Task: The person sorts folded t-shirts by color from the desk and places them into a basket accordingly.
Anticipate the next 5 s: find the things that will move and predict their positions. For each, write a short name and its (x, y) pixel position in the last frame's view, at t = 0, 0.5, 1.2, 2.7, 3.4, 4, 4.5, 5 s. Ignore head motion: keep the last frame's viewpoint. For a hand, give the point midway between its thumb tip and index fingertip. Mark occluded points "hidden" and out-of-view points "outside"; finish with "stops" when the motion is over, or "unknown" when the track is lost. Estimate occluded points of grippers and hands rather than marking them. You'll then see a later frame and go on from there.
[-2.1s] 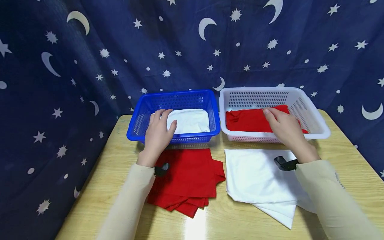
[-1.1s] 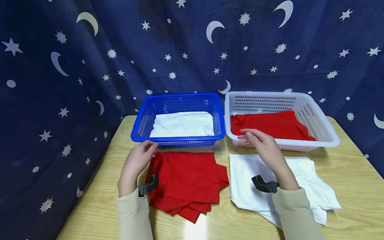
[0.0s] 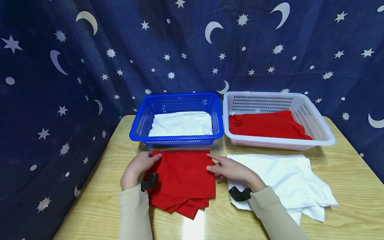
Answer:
stack of folded red t-shirts: (182, 181) (182, 179) (184, 179) (216, 136) (228, 120) (251, 115) (262, 116) (271, 115)
left hand: (158, 157) (160, 158) (169, 155) (179, 119) (196, 119) (223, 116) (236, 115) (244, 119)
right hand: (208, 163) (202, 163) (201, 165) (246, 127) (258, 116) (274, 111) (288, 113) (296, 114)

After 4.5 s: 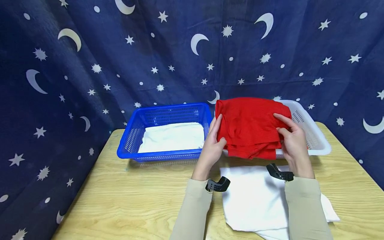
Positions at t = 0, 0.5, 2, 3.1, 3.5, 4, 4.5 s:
stack of folded red t-shirts: (252, 126) (261, 124) (258, 129) (255, 131) stops
left hand: (225, 126) (234, 129) (242, 136) (242, 138) (244, 142) (248, 146) (233, 151)
right hand: (279, 121) (288, 122) (277, 127) (278, 127) (281, 124) (282, 122) (291, 141)

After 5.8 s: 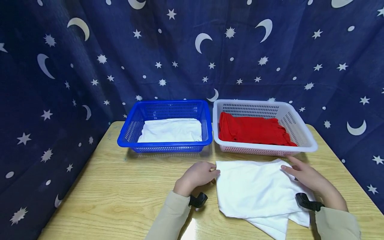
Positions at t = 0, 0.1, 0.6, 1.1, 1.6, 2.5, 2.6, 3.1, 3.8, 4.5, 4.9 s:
stack of folded white t-shirts: (263, 191) (262, 191) (256, 190) (254, 190) (245, 181) (203, 140) (197, 135) (180, 127) (174, 123) (172, 126) (173, 127)
left hand: (219, 176) (219, 176) (223, 166) (229, 178) (217, 164) (177, 124) (169, 120) (155, 114) (149, 114) (147, 120) (148, 124)
right hand: (287, 161) (284, 162) (270, 172) (270, 171) (271, 161) (238, 126) (231, 123) (205, 120) (197, 117) (196, 122) (195, 124)

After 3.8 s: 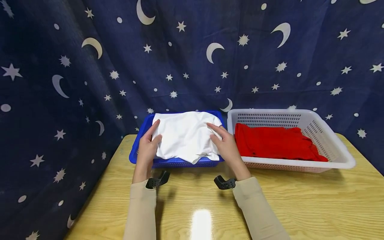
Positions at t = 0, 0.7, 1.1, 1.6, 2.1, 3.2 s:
left hand: (160, 127) (158, 133) (160, 137) (162, 142) stops
right hand: (210, 129) (209, 134) (209, 136) stops

